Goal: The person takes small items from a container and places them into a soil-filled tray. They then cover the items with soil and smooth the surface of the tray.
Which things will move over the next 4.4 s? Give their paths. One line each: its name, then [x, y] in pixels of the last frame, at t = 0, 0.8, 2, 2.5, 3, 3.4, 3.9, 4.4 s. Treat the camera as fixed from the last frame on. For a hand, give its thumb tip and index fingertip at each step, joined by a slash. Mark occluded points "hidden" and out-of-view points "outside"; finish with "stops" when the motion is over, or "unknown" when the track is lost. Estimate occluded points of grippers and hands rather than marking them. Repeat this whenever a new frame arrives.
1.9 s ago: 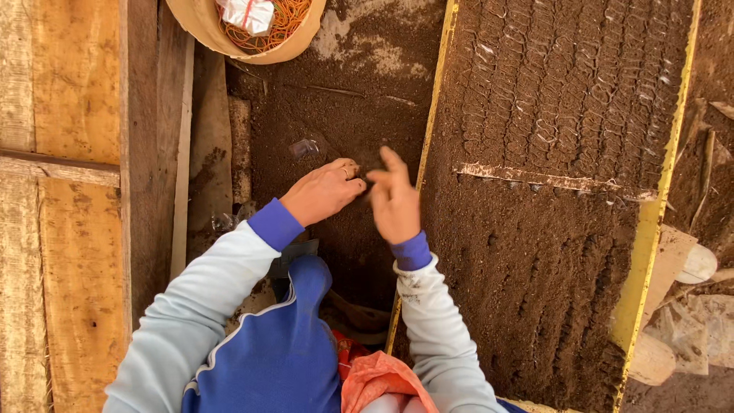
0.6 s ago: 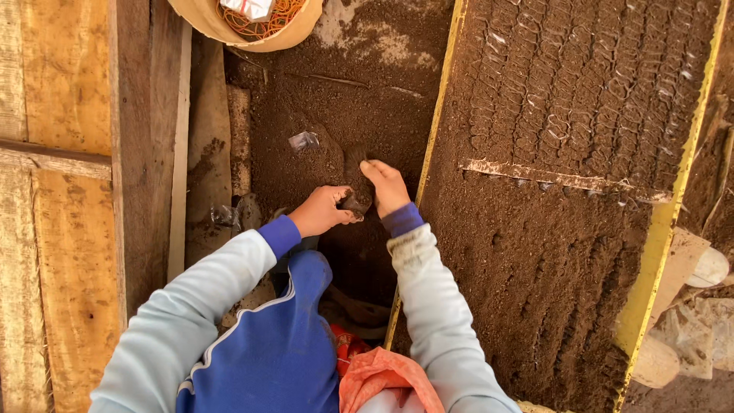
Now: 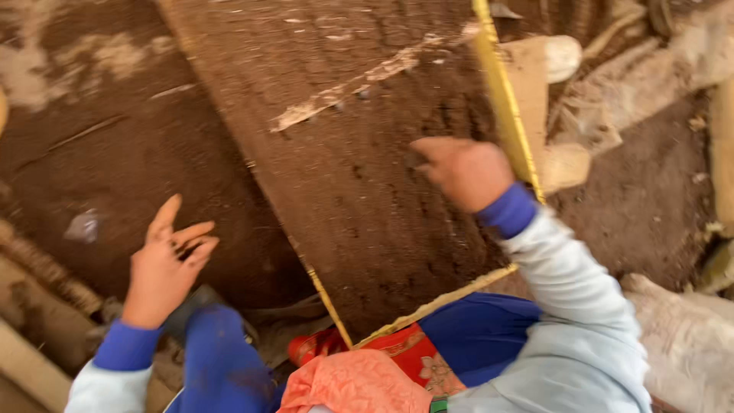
small clear plastic seedling bag: hidden hidden [54, 221] [99, 255] outside outside outside outside
left hand: [208, 242]/[190, 204] [193, 236]/[178, 213] [48, 226]/[50, 232] [70, 255]/[75, 248] outside outside outside outside
right hand: [418, 163]/[413, 148] [518, 164]/[507, 159] [171, 177]/[178, 152] [111, 223]/[116, 242] [265, 313]/[257, 320] [257, 311]/[251, 320] [193, 249]/[164, 254] [233, 276]/[222, 251]

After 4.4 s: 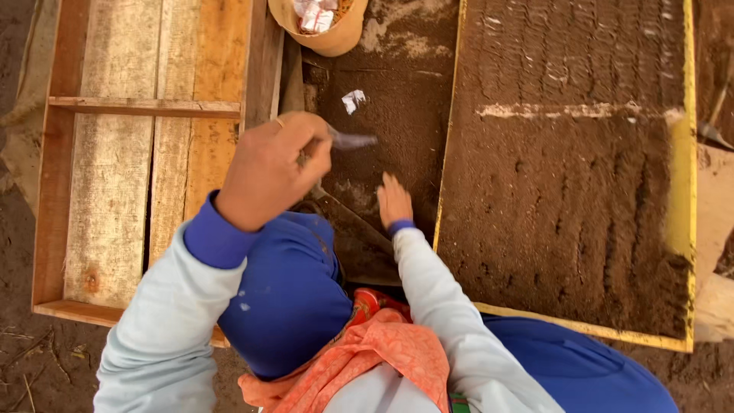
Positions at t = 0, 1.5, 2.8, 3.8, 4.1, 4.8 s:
small clear plastic seedling bag: [349, 140] [401, 134] [394, 129] [396, 120] [384, 143] [386, 140]
left hand: [327, 142]/[324, 139] [400, 128]/[404, 134] [395, 122]/[396, 127] [392, 131]/[390, 132] [393, 156]/[393, 151] [392, 148]/[387, 151]
right hand: [382, 191]/[386, 176] [415, 98]/[412, 100] [412, 74]/[398, 94] [405, 123]/[408, 102] [387, 141]/[400, 124] [393, 117]/[397, 120]

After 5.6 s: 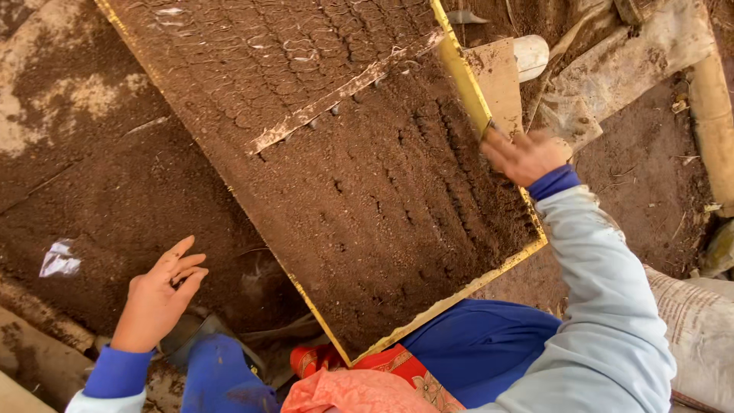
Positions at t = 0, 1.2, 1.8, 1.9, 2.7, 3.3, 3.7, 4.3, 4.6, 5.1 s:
small clear plastic seedling bag: hidden [52, 242] [140, 223] [131, 225] [168, 231] [150, 218] [151, 214] [157, 209] [175, 212] [165, 209]
crumpled clear plastic bags: [60, 259] [73, 250] [80, 229] stops
left hand: [198, 276]/[189, 237] [40, 233]/[33, 245] [119, 224]/[127, 219] [115, 223]/[125, 217] [155, 226]/[165, 228] [157, 224]/[158, 230] [157, 226]/[163, 223] [163, 221]/[166, 221] [177, 220]/[174, 226] [177, 228]/[174, 226]
right hand: [500, 151]/[482, 138] [194, 173]/[140, 156] [114, 240]/[104, 175] [134, 251]/[133, 201] [121, 157]/[136, 151] [86, 146]/[103, 157] [167, 167]/[140, 149] [95, 140]/[124, 149] [78, 173]/[89, 142] [128, 168]/[143, 166]

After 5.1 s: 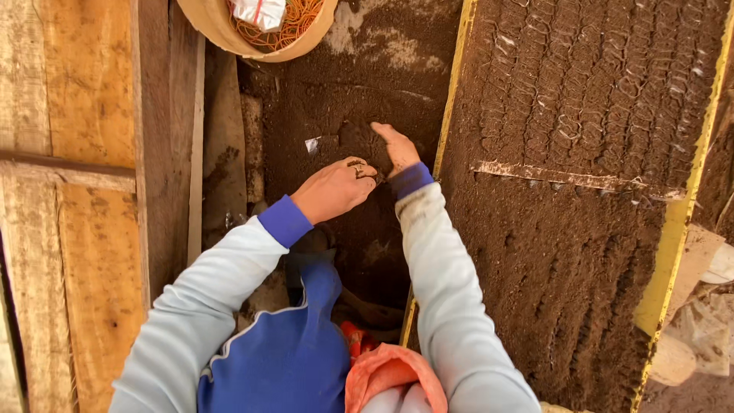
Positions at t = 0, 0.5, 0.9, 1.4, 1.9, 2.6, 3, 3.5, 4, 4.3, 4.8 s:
small clear plastic seedling bag: [376, 178] [360, 208] [358, 199] [421, 224] hidden hidden hidden hidden hidden hidden hidden
small clear plastic seedling bag: hidden hidden hidden hidden hidden hidden [320, 148] [319, 142] [356, 181] [367, 191] [363, 186]
left hand: [373, 196]/[369, 192] [372, 227]/[372, 199] [365, 220]/[360, 210] [391, 222]/[410, 183] [384, 220]/[391, 187] [328, 166]/[327, 155] [320, 157]/[310, 154] [312, 138]/[301, 144] [361, 191]/[354, 190] [366, 184]/[368, 189] [362, 185]/[364, 187]
right hand: [372, 132]/[370, 134] [379, 212]/[390, 175] [368, 172]/[382, 164] [430, 232]/[435, 209] [661, 330]/[649, 302] [654, 327]/[651, 308] [565, 246]/[560, 226] [406, 172]/[424, 169] [390, 122]/[373, 122] [373, 102]/[368, 109] [361, 103]/[359, 108]

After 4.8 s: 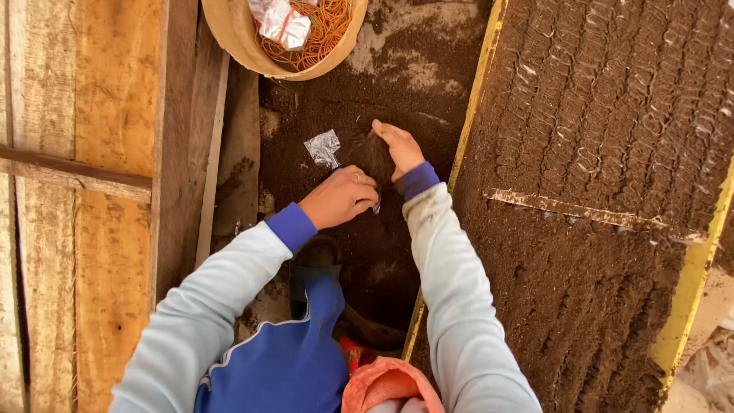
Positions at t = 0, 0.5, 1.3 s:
left hand: [374, 202]/[376, 204] [379, 212]/[383, 212] [383, 218]/[376, 217]
right hand: [379, 120]/[377, 124] [399, 123]/[385, 142] [397, 181]/[406, 150]

